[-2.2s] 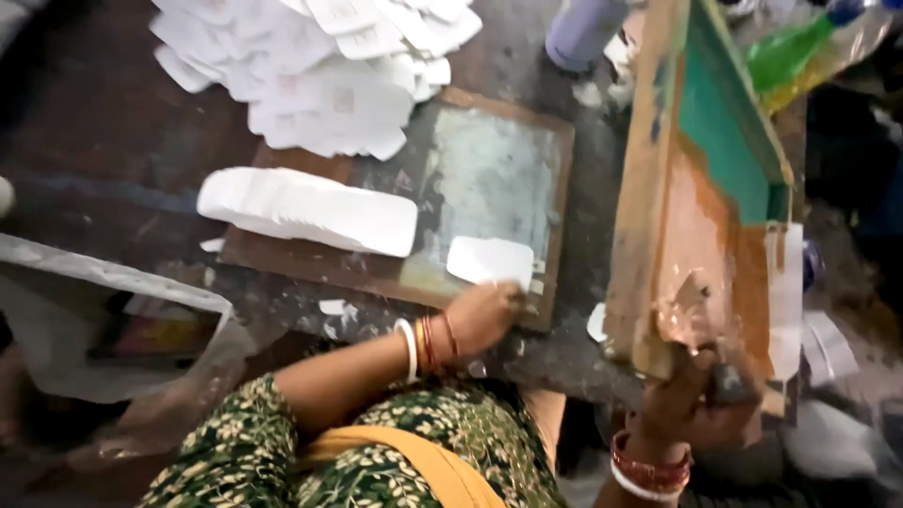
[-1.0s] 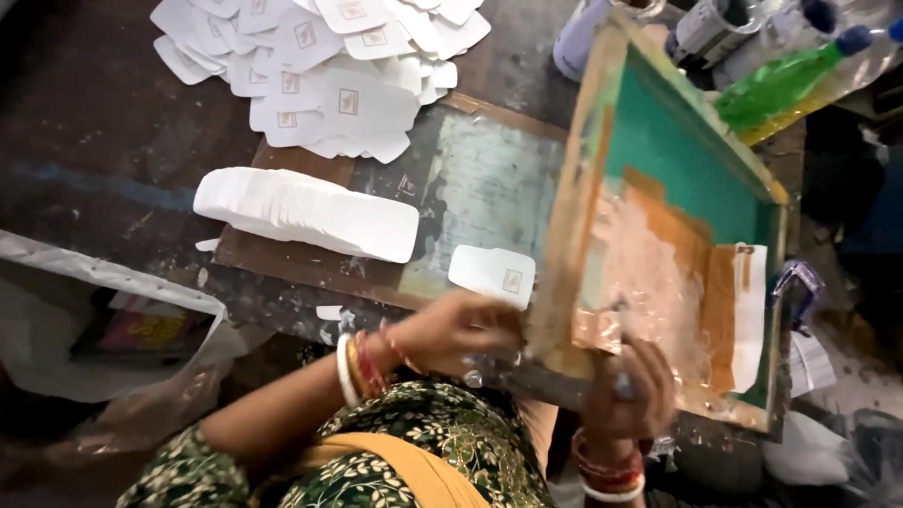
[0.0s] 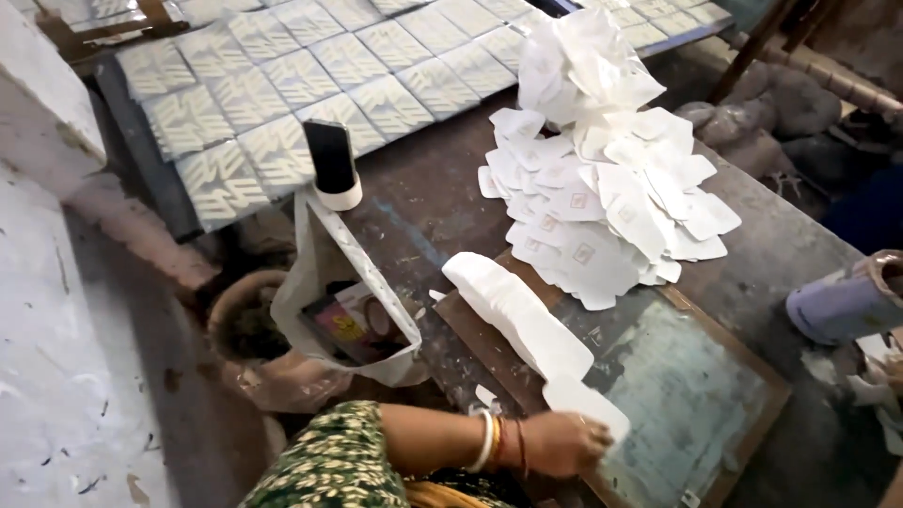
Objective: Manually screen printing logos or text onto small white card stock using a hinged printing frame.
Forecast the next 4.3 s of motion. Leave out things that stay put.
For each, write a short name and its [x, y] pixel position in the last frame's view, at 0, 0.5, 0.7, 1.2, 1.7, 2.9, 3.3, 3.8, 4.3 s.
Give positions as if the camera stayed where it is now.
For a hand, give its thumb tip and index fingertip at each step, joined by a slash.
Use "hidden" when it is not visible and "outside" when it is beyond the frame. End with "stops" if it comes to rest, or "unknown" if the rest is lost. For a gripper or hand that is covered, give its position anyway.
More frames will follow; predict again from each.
small ink squeegee: hidden hidden outside [671, 490] outside outside outside outside [692, 440]
small white card: [586, 409] [632, 460] [628, 464] [650, 263] stops
small white card: hidden hidden hidden hidden hidden [560, 384] [648, 450] [544, 222] [544, 222]
left hand: [598, 458]/[598, 454] outside outside outside/[572, 491] outside/[571, 491] [577, 428]/[580, 424] outside outside outside/[556, 485]

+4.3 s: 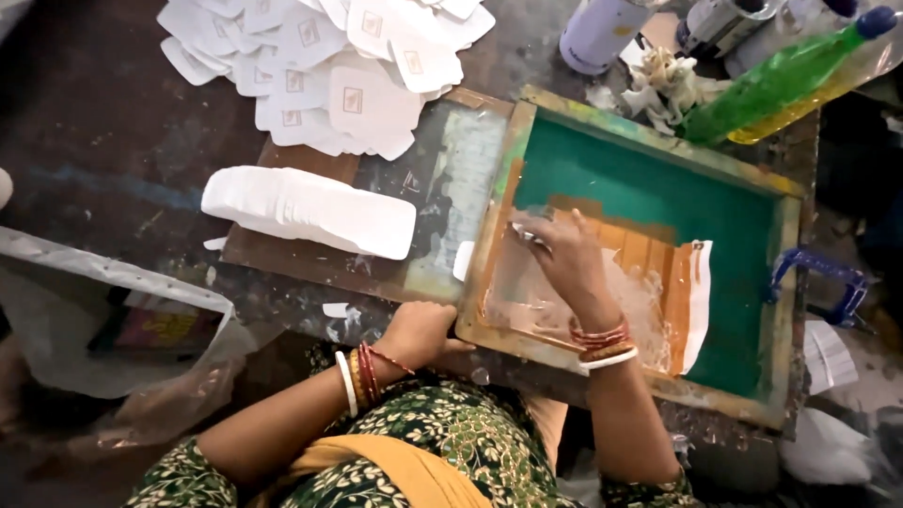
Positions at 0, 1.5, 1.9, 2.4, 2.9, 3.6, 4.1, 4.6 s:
wooden screen printing frame: [632, 260] [714, 218] [727, 217] [735, 224] [649, 248] [625, 248] [645, 240] [709, 213]
small ink squeegee: [528, 233] [728, 377] [750, 377] [770, 382] [584, 328] [526, 230] [558, 324] [713, 366]
small white card: hidden [399, 240] [463, 258] [498, 270] [473, 267] [473, 267] [473, 267] [478, 205]
left hand: [472, 348]/[441, 330] [432, 279]/[431, 272] [488, 289]/[493, 278] [516, 312]/[530, 304] [496, 337]/[493, 340] [474, 348]/[444, 333] [492, 351]/[476, 330] [461, 203]/[453, 200]
right hand: [528, 250]/[524, 236] [725, 390]/[738, 381] [749, 403]/[764, 397] [769, 409]/[792, 402] [620, 338]/[627, 335] [532, 254]/[534, 250] [552, 333]/[559, 323] [710, 384]/[726, 376]

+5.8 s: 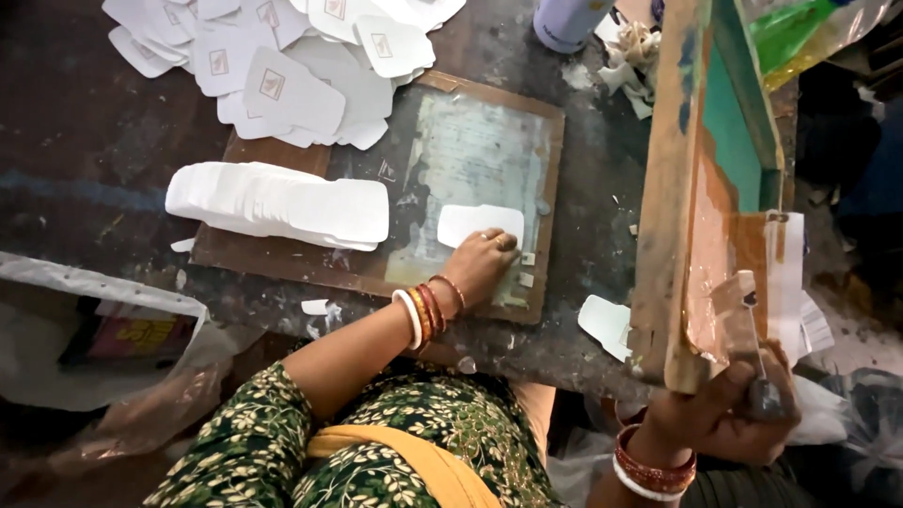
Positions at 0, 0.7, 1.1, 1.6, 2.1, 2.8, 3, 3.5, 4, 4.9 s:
wooden screen printing frame: [713, 183] [599, 165] [535, 154] [638, 215] [676, 193] [705, 173] [702, 187] [716, 187] stops
small ink squeegee: [748, 339] hidden hidden [525, 278] [658, 322] [744, 334] [734, 342] [744, 344] [751, 346] [734, 329]
small white card: [480, 226] [352, 422] [352, 422] [352, 422] [489, 260] hidden hidden hidden hidden hidden
small white card: hidden hidden hidden hidden hidden [357, 206] [410, 231] [475, 224] [478, 249] [483, 245]
left hand: [507, 270]/[516, 262] [523, 296]/[524, 295] [438, 275]/[425, 268] [485, 310]/[456, 297] [465, 227]/[461, 216] [396, 243]/[392, 240] [435, 263]/[434, 252] [489, 269]/[503, 257] [502, 293]/[514, 286] [514, 284]/[521, 274]

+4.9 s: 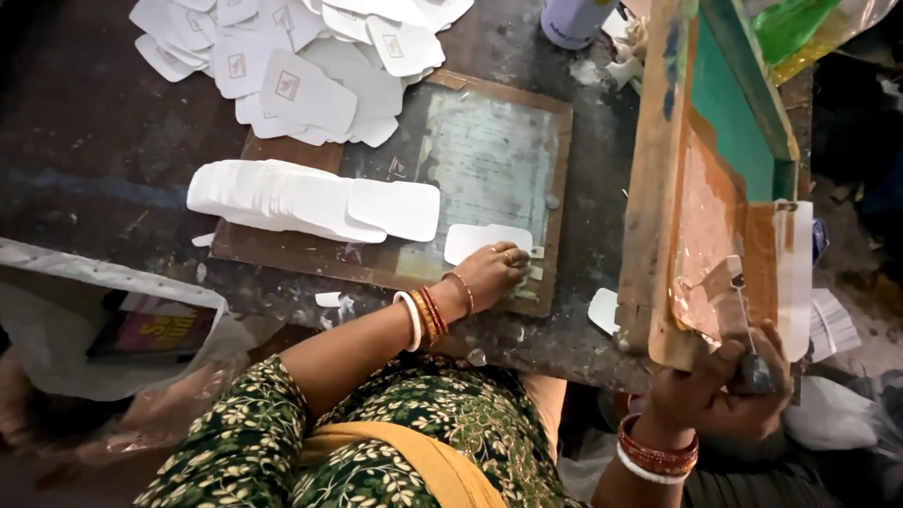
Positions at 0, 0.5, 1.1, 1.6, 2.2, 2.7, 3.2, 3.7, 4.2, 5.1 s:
wooden screen printing frame: [713, 176] [627, 214] [613, 219] [663, 187] [697, 168] [712, 180] [615, 213] [615, 213] [658, 189] [683, 173]
small ink squeegee: [735, 319] [529, 274] [507, 292] [620, 309] [724, 324] [740, 330] [516, 284] [498, 269] [614, 305] [699, 331]
small white card: [488, 244] [453, 239] [453, 239] [497, 250] [331, 6] [331, 6] [331, 6] [331, 6] [331, 6] hidden
small white card: [394, 209] [394, 209] [394, 209] [394, 209] [447, 220] [484, 247] [449, 236] [449, 236] [494, 250] [337, 26]
left hand: [520, 282]/[527, 272] [479, 315]/[463, 310] [472, 329]/[442, 312] [472, 227]/[466, 216] [480, 261]/[488, 244] [508, 291]/[521, 279] [473, 324]/[456, 322] [464, 325]/[434, 315] [481, 262]/[474, 240] [399, 243]/[400, 233]
right hand: [734, 345]/[755, 338] [549, 281]/[552, 267] [521, 317]/[514, 299] [636, 324]/[646, 316] [719, 353]/[735, 349] [736, 360]/[756, 353] [533, 283]/[536, 273] [513, 283]/[500, 267] [620, 319]/[630, 312] [699, 352]/[713, 347]

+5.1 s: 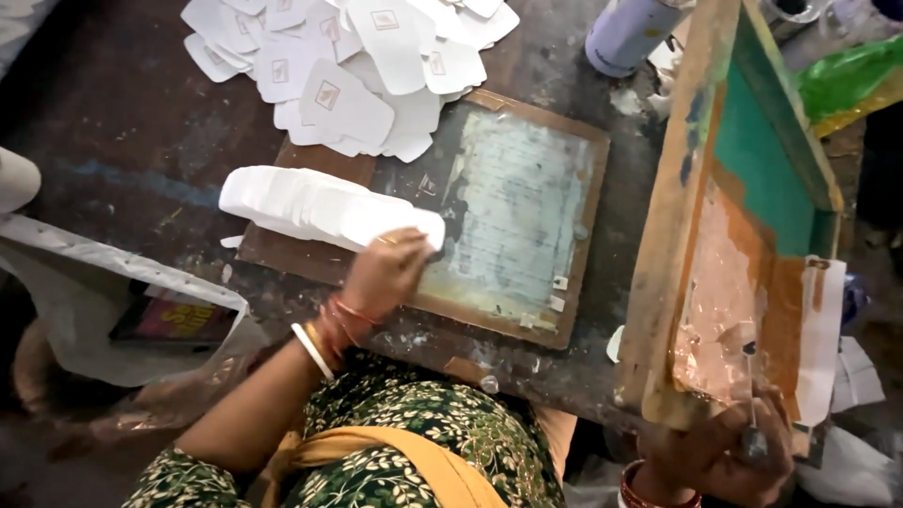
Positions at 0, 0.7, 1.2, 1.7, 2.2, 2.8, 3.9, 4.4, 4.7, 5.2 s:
wooden screen printing frame: [734, 219] [760, 223] [673, 248] [652, 245] [702, 219] [770, 218] [782, 219] [656, 249] [656, 249] [693, 226]
small ink squeegee: [741, 388] [779, 385] [583, 334] [532, 261] [669, 350] [813, 392] [809, 369] [549, 305] [546, 236] [633, 337]
small white card: [401, 227] [517, 267] [481, 249] [481, 249] [481, 249] [369, 92] [373, 99] stops
small white card: hidden [415, 231] [415, 231] [415, 231] [415, 231] [447, 254] [522, 262] [497, 243] stops
left hand: [430, 257]/[432, 247] [530, 309]/[546, 298] [508, 341]/[508, 351] [483, 344]/[458, 323] [519, 313]/[518, 292] [448, 232]/[448, 220] [540, 304]/[551, 298] [501, 335]/[486, 324] [488, 344]/[460, 326] [518, 332]/[516, 314]
right hand: [740, 411]/[754, 406] [779, 416]/[796, 414] [608, 346]/[616, 333] [538, 290]/[529, 272] [653, 364]/[670, 354] [804, 439]/[830, 430] [813, 405]/[833, 400] [563, 301]/[569, 290] [548, 252]/[547, 238] [626, 344]/[636, 335]

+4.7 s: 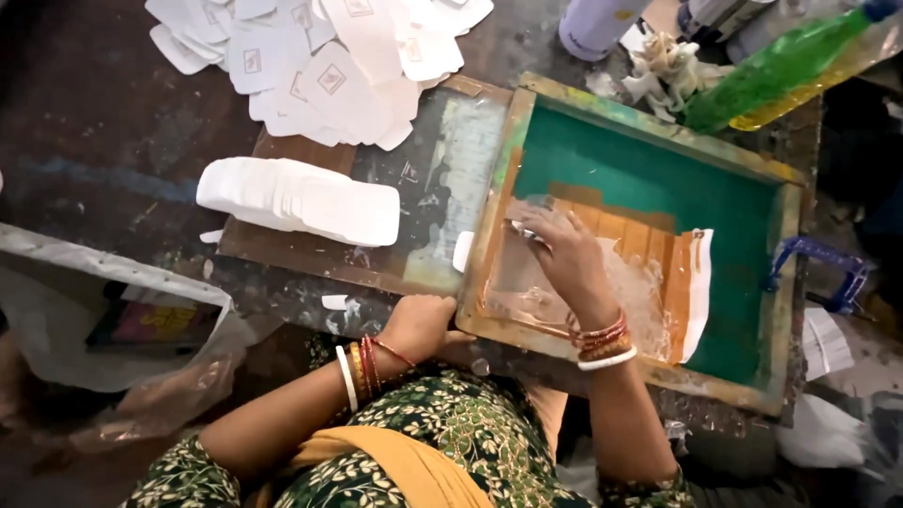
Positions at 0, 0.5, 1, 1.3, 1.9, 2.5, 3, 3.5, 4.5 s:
wooden screen printing frame: [632, 246] [671, 217] [709, 205] [726, 195] [724, 206] [738, 215] [746, 224] [734, 212] [633, 244]
small ink squeegee: [525, 229] [615, 331] [699, 358] [740, 368] [761, 370] [764, 378] [775, 388] [739, 369] [514, 313]
fanned stack of blank white cards: [298, 200] [298, 200] [298, 200] [298, 200] [319, 214] [316, 206] stops
small white card: [464, 251] [464, 251] [507, 273] [441, 78] [353, 28] stops
small white card: hidden hidden hidden hidden hidden [442, 237] [489, 257] [477, 260] [477, 260]
left hand: [471, 339]/[441, 322] [501, 329]/[498, 310] [487, 248]/[488, 235] [407, 135]/[399, 128] [322, 178]/[280, 155] [460, 263]/[457, 257] [506, 302]/[519, 289] [512, 316]/[523, 310] [473, 347]/[448, 331]
right hand: [527, 245]/[526, 230] [608, 338]/[618, 329] [702, 374]/[717, 367] [733, 399]/[748, 390] [745, 408]/[766, 393] [765, 415]/[786, 403] [778, 423]/[790, 415] [741, 393]/[751, 381] [523, 344]/[518, 324]

